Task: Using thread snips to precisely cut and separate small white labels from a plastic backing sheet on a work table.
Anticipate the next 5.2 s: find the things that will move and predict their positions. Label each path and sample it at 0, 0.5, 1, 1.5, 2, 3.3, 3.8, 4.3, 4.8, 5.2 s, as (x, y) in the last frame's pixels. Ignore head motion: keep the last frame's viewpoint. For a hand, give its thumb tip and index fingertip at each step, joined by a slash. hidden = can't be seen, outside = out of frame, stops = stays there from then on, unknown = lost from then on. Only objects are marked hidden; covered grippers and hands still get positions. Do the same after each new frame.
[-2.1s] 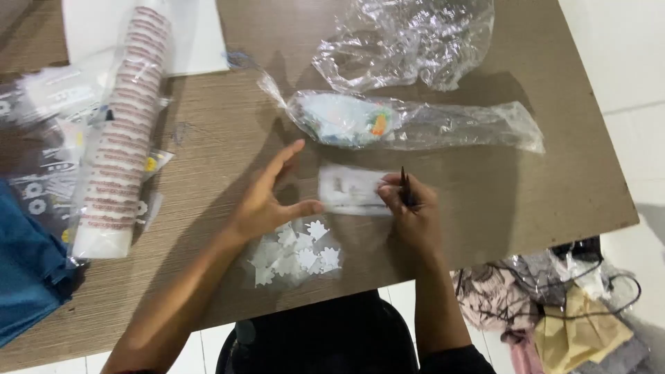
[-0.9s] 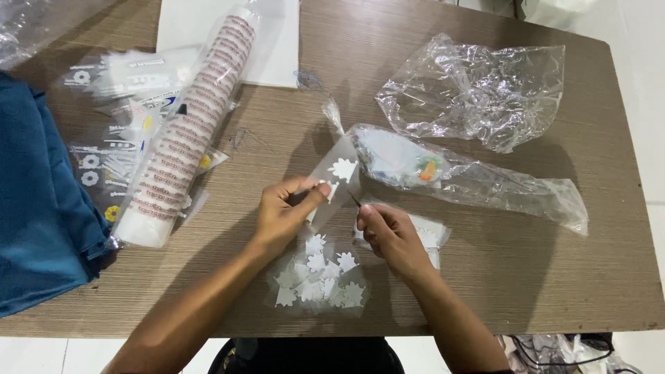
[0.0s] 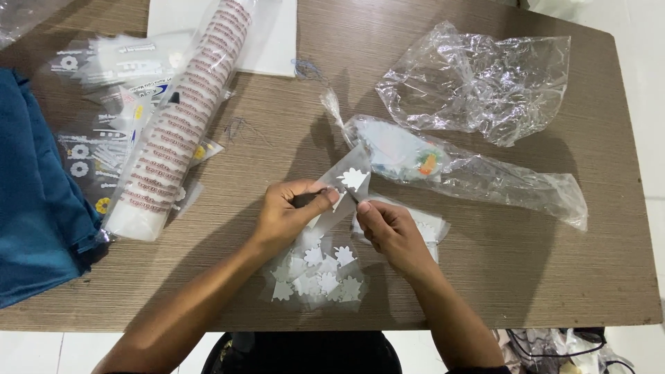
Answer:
blue-handled thread snips: (359, 204) (354, 207) (341, 209) (345, 209) (382, 198) (350, 204) (347, 209) (337, 214) (338, 216) (380, 214)
translucent strip of white labels: (338, 194) (340, 208) (331, 219) (325, 231) (331, 180) (333, 194) (334, 206) (329, 224) (321, 237) hidden
left hand: (341, 192)/(338, 195) (338, 206)/(337, 213) (337, 217)/(333, 227) (341, 219)/(340, 223) (321, 198)/(321, 200) (334, 202)/(330, 210) (333, 214)/(333, 214) (343, 230)/(340, 230) (336, 232)/(333, 233) (335, 205)/(334, 175)
right hand: (365, 201)/(361, 230) (358, 206)/(360, 233) (345, 210)/(345, 237) (346, 212)/(341, 232) (390, 185)/(372, 208) (357, 202)/(356, 235) (352, 206)/(356, 237) (343, 212)/(346, 242) (344, 216)/(345, 242) (363, 218)/(354, 208)

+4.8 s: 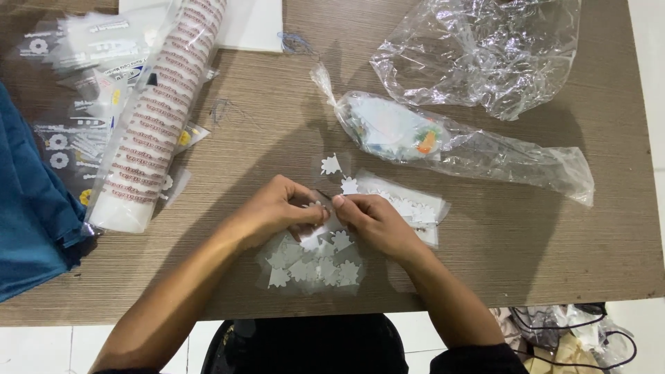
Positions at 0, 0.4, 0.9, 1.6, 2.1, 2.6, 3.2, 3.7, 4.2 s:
blue-handled thread snips: (331, 201) (375, 196) (403, 181) (401, 176) (404, 174) (417, 173) (408, 177) (375, 186) (358, 192)
translucent strip of white labels: (405, 202) (405, 202) (405, 202) (405, 202) (405, 202) (413, 194) (395, 195) (326, 189) (322, 194)
single white label piece: (349, 186) hidden hidden (351, 205) (346, 213) hidden hidden hidden hidden
single white label piece: (330, 164) (330, 164) (330, 164) (328, 169) (327, 184) (323, 198) (318, 215) hidden hidden
left hand: (330, 217)/(328, 219) (328, 189)/(326, 157) (362, 231)/(372, 198) (346, 245)/(338, 217) (342, 267)/(350, 231) (350, 251)/(353, 217) (365, 227)/(360, 179) (322, 178)/(321, 169) (328, 187)/(326, 156)
right hand: (337, 200)/(339, 227) (358, 201)/(348, 191) (384, 201)/(398, 176) (384, 200)/(392, 171) (384, 198)/(398, 169) (398, 187)/(409, 173) (375, 179)/(384, 188) (379, 173)/(371, 211) (363, 187)/(365, 219)

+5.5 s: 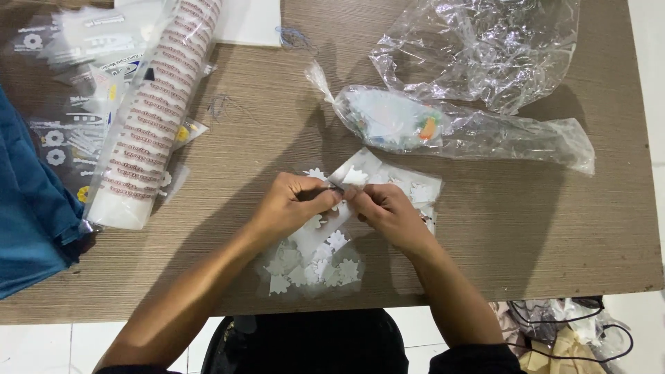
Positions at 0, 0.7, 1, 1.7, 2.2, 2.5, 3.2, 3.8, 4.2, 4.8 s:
blue-handled thread snips: (340, 189) (346, 188) (357, 187) (347, 181) (345, 182) (344, 183) (342, 184) (337, 185) (333, 185) (356, 212)
translucent strip of white labels: (334, 203) (291, 191) (300, 178) (322, 154) (332, 165) (333, 169) (334, 176) (336, 194) (330, 200) (320, 182)
left hand: (340, 196)/(341, 208) (299, 171)/(304, 177) (299, 170)/(305, 166) (320, 175)/(321, 176) (329, 180)/(330, 189) (332, 185)/(330, 195) (323, 180)/(325, 180) (334, 194)/(337, 194) (336, 196)/(334, 198) (317, 181)/(317, 159)
right hand: (350, 191)/(356, 219) (353, 179)/(363, 222) (345, 192)/(356, 219) (354, 177)/(348, 206) (351, 179)/(355, 210) (349, 182)/(353, 211) (347, 183)/(347, 213) (345, 185)/(346, 215) (338, 186)/(344, 218) (330, 230)/(338, 223)

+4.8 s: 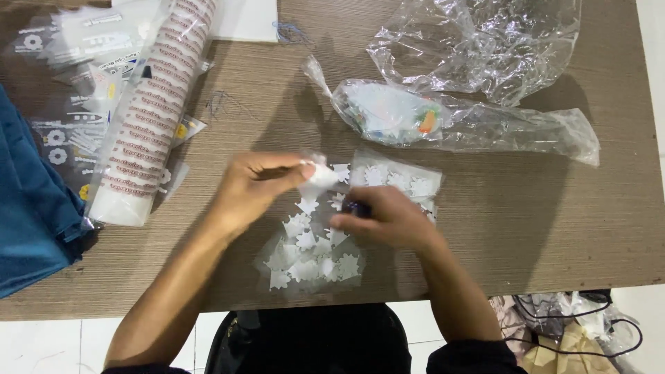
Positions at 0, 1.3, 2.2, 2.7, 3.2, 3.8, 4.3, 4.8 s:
blue-handled thread snips: (354, 207) (404, 165) (445, 139) (434, 149) (381, 175) (427, 165) (386, 191) (361, 167)
translucent strip of white labels: (397, 178) (397, 178) (397, 178) (389, 186) (349, 158) (378, 179) (346, 176) (328, 154)
translucent strip of white labels: hidden hidden hidden hidden (332, 177) (320, 151) stops
left hand: (314, 176)/(314, 155) (333, 192)/(337, 173) (359, 186)/(360, 181) (339, 165)/(345, 163) (320, 145)/(321, 150) (305, 161)/(304, 131) (347, 196)/(336, 205) (332, 154)/(328, 159)
right hand: (328, 225)/(338, 219) (386, 182)/(396, 155) (418, 133)/(427, 145) (406, 146)/(413, 153) (357, 168)/(371, 146) (412, 145)/(421, 151) (370, 177)/(355, 164) (370, 165)/(352, 188)

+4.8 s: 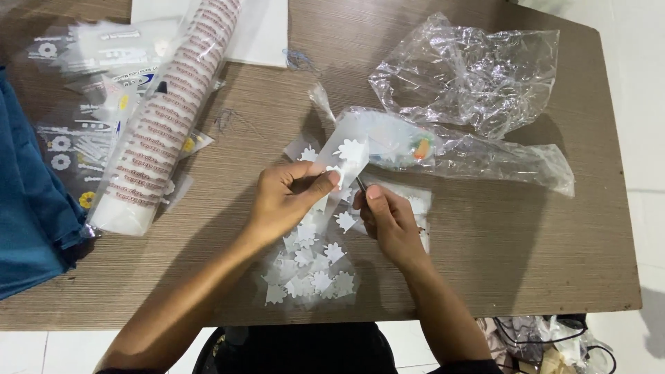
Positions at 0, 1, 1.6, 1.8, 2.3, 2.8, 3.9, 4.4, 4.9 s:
blue-handled thread snips: (364, 188) (361, 194) (357, 201) (357, 201) (333, 234) (357, 234) (347, 218) (338, 221) (328, 219)
translucent strip of white labels: (336, 175) (339, 188) (337, 206) (338, 203) (325, 246) (318, 262) (335, 207) (330, 220) (320, 235)
left hand: (340, 175)/(335, 179) (348, 184)/(340, 198) (348, 201)/(344, 212) (346, 198)/(337, 218) (345, 244)/(343, 258) (338, 241)/(340, 237) (330, 212)/(330, 213) (333, 227)/(330, 234) (335, 236)/(335, 235)
right hand: (372, 187)/(354, 208) (369, 191)/(366, 222) (363, 197)/(368, 227) (365, 197)/(371, 229) (342, 233)/(352, 264) (338, 245)/(340, 250) (353, 223)/(351, 250) (347, 222)/(341, 247) (338, 218)/(333, 245)

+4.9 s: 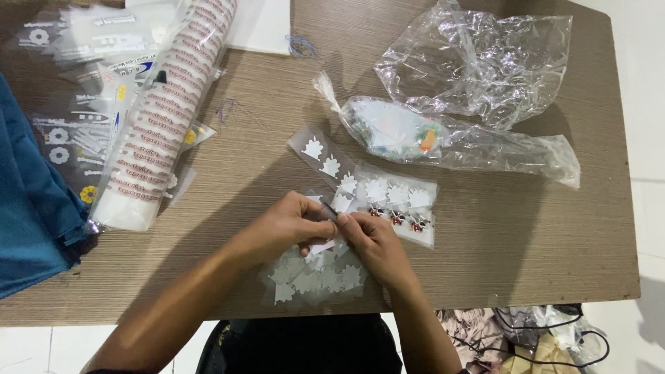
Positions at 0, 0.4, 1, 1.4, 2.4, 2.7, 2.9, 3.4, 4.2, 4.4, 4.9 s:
blue-handled thread snips: (335, 213) (334, 216) (401, 194) (399, 182) (392, 188) (390, 188) (381, 199) (404, 179) (361, 181) stops
translucent strip of white labels: (326, 229) (325, 244) hidden hidden hidden hidden hidden hidden hidden hidden hidden
translucent strip of white labels: (330, 165) (330, 165) (330, 165) (336, 167) (325, 178) (332, 172) (321, 153) (356, 182) (332, 155) (341, 163) (343, 168)
left hand: (342, 230)/(341, 229) (344, 236)/(341, 237) (317, 164)/(302, 141) (336, 163)/(328, 138) (309, 178)/(318, 142) (319, 170)/(321, 148) (308, 149)/(304, 122) (338, 194)/(336, 180) (333, 152)/(323, 150) (340, 168)/(335, 163) (344, 170)/(339, 171)
right hand: (345, 212)/(340, 238) (343, 217)/(338, 242) (384, 190)/(384, 207) (386, 174)/(385, 193) (362, 209)/(369, 196) (360, 200)/(365, 202) (355, 229)/(353, 209) (375, 177)/(374, 185) (367, 180)/(355, 204) (367, 181)/(354, 207) (369, 184)/(358, 212)

